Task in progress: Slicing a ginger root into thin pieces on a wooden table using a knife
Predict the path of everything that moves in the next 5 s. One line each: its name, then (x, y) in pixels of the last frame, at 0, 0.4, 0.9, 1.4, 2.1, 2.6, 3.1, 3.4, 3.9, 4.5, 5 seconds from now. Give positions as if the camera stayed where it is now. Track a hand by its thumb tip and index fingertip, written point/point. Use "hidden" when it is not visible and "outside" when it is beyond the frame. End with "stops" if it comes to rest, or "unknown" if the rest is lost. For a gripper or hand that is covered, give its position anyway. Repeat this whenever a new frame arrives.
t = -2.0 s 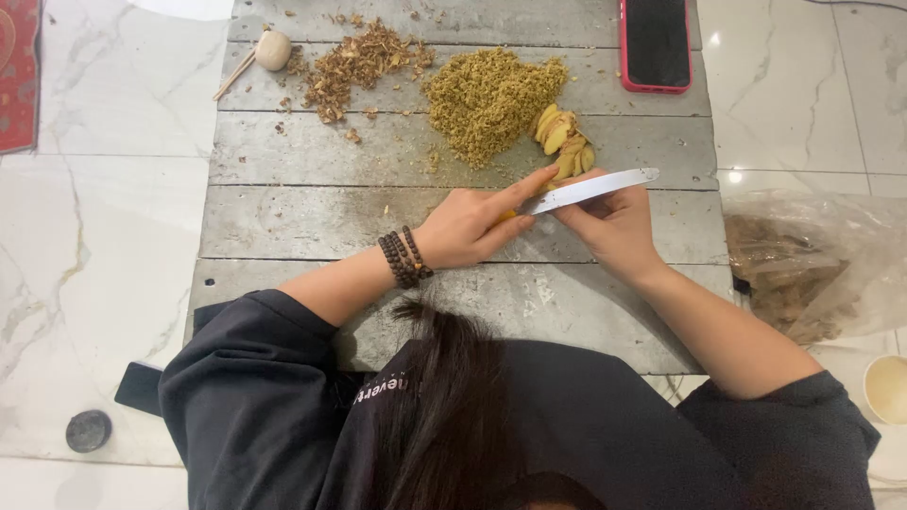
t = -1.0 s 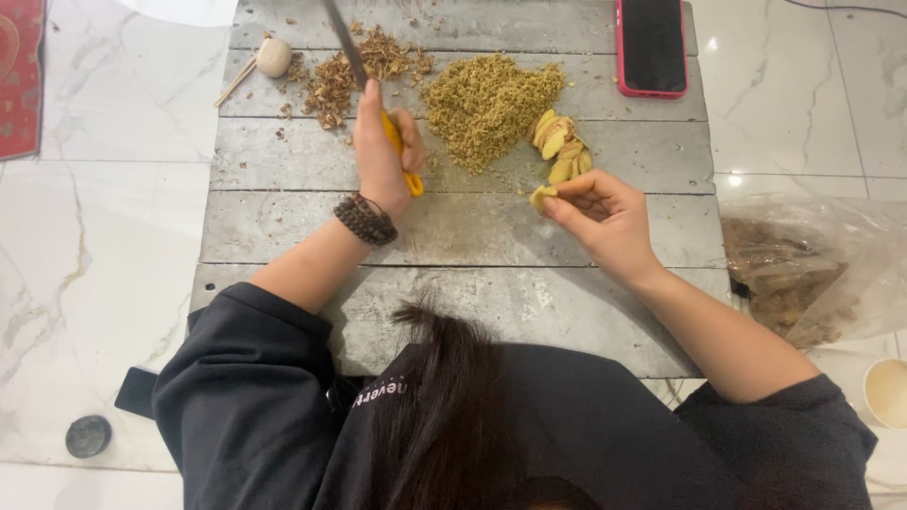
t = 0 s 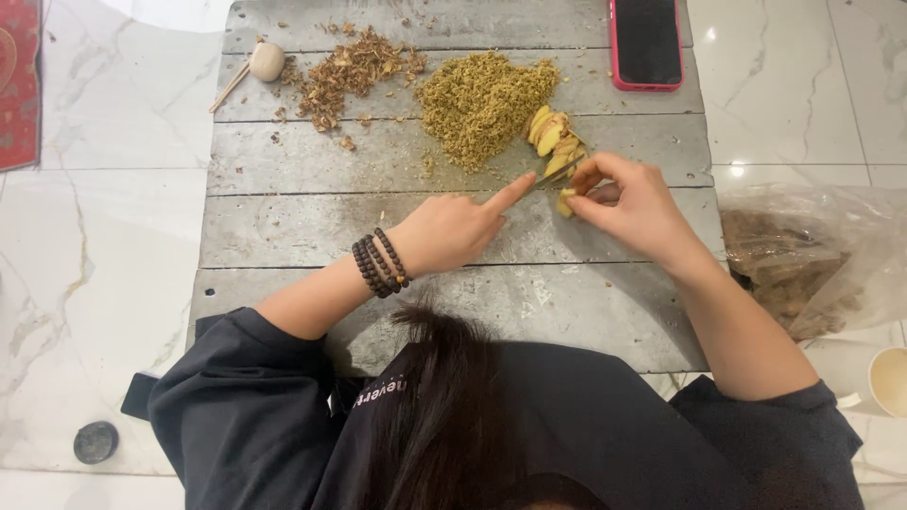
knife with yellow handle: (530, 186) (542, 171) (546, 138) (509, 179) (518, 146) (522, 168) (526, 172) (526, 168) (524, 181) (523, 208) (520, 222)
small yellow ginger piece: (565, 203) (549, 210) (546, 211) (545, 212) (541, 219) (544, 214) (536, 213) (535, 212) (539, 206) stops
small bunch of ginger slices: (567, 156) (574, 155) (578, 141) stops
left hand: (500, 220)/(531, 180) (512, 180)/(559, 151) (513, 155)/(551, 120) (476, 215)/(507, 170) (498, 183)/(517, 122) (493, 207)/(522, 160) (491, 209)/(523, 163) (493, 210)/(523, 160) (487, 218)/(525, 175) (474, 253)/(521, 206) (476, 264)/(516, 222)
right hand: (571, 201)/(572, 176) (558, 211)/(558, 195) (559, 191)/(563, 183) (554, 208)/(552, 186) (530, 208)/(524, 185) (550, 237)/(547, 208) (545, 224)/(542, 203) (542, 221)/(543, 212) (550, 212)/(548, 204) stops

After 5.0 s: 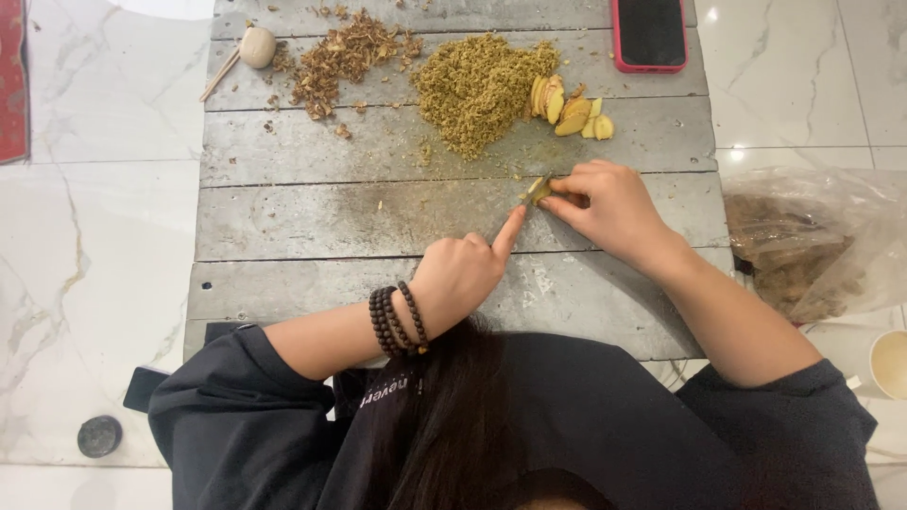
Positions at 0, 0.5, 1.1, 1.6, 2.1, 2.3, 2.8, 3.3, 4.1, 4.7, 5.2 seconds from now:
knife with yellow handle: (522, 210) (520, 202) (527, 205) (518, 205) (522, 206) (526, 206) (520, 200) (523, 204) (523, 206) (476, 171) (474, 182)
small yellow ginger piece: (540, 190) (540, 188) (538, 186) (540, 187) (541, 185) (540, 184) (539, 186) (540, 184) (534, 188) (532, 180) (531, 167)
left hand: (476, 253)/(517, 210) (477, 250)/(523, 201) (480, 244)/(523, 204) (474, 249)/(522, 202) (473, 245)/(523, 205) (474, 242)/(524, 202) (475, 245)/(518, 197) (474, 243)/(524, 202) (475, 247)/(525, 205) (439, 226)/(475, 169) (442, 236)/(474, 180)
right hand: (546, 203)/(547, 190) (547, 203)/(549, 190) (545, 204)/(547, 189) (549, 197)/(551, 185) (552, 196)/(557, 185) (552, 196)/(552, 189) (552, 196)/(553, 191) (553, 195)/(555, 193) (549, 192)/(540, 179) (537, 193)/(540, 174) (537, 179)/(538, 163)

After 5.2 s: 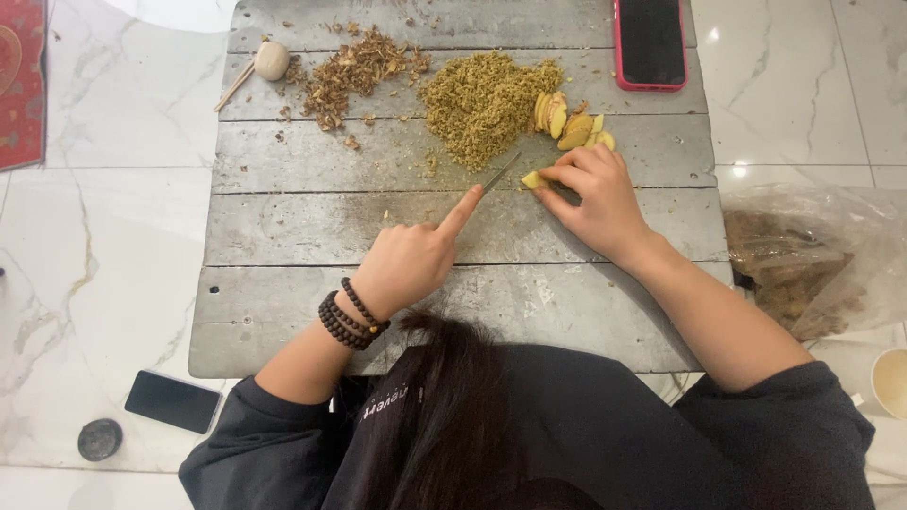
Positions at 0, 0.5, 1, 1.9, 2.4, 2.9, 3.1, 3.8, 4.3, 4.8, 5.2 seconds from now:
knife with yellow handle: (478, 193) (478, 191) (482, 191) (377, 181) (406, 192) (433, 122) (504, 123) (505, 164) (497, 181) (503, 190) (505, 191)
left hand: (445, 245)/(478, 191) (451, 245)/(479, 189) (453, 246)/(483, 188) (345, 229)/(377, 180) (391, 237)/(413, 186) (396, 172)/(428, 113) (452, 174)/(503, 116) (481, 201)/(513, 156) (461, 231)/(496, 176) (468, 231)/(504, 188) (470, 230)/(507, 191)
right hand: (539, 191)/(540, 176) (536, 190)/(534, 183) (535, 190)/(532, 182) (533, 184)/(533, 176) (545, 184)/(541, 170) (544, 190)/(543, 175) (543, 195)/(543, 168) (565, 177)/(558, 160) (539, 183)/(538, 173) stops

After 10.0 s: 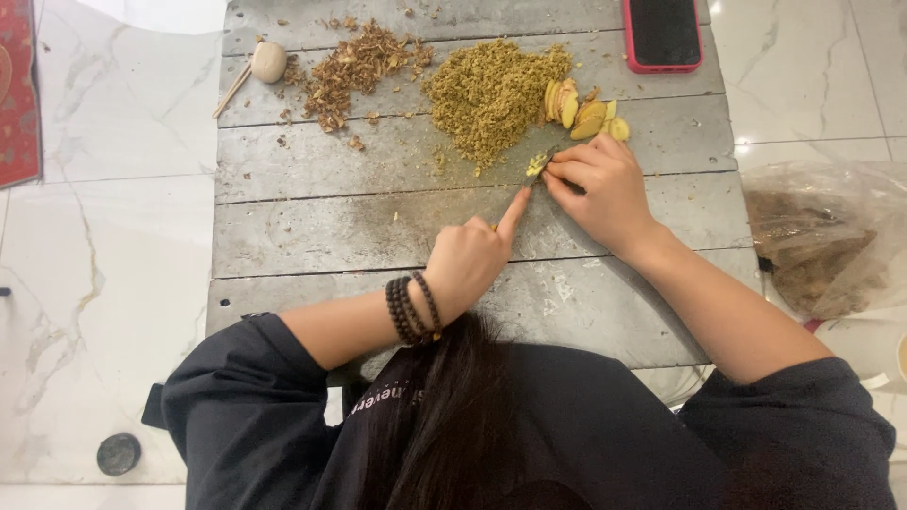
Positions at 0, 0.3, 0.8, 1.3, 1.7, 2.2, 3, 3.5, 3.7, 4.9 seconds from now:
knife with yellow handle: (524, 191) (516, 173) (526, 181) (530, 181) (519, 196) (525, 182) (518, 197) (522, 181) stops
left hand: (484, 235)/(524, 192) (481, 223)/(518, 173) (487, 225)/(526, 179) (486, 225)/(529, 181) (477, 239)/(519, 196) (486, 225)/(527, 182) (480, 234)/(524, 195) (480, 226)/(523, 183) stops

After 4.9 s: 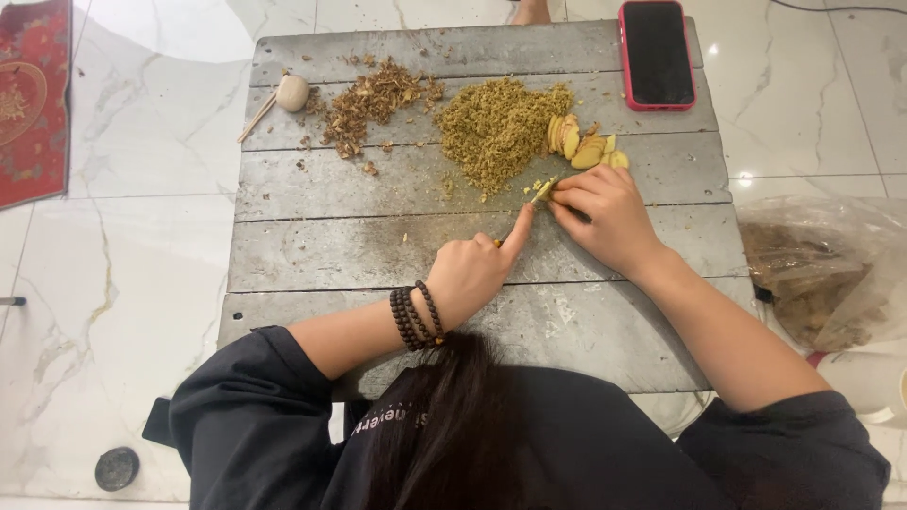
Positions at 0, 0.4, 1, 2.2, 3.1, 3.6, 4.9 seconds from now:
right hand: (551, 203)/(554, 200) (552, 206)/(553, 200) (554, 208)/(553, 201) (560, 214)/(553, 201) (555, 217)/(552, 203) (552, 222)/(551, 198) (553, 225)/(550, 201)

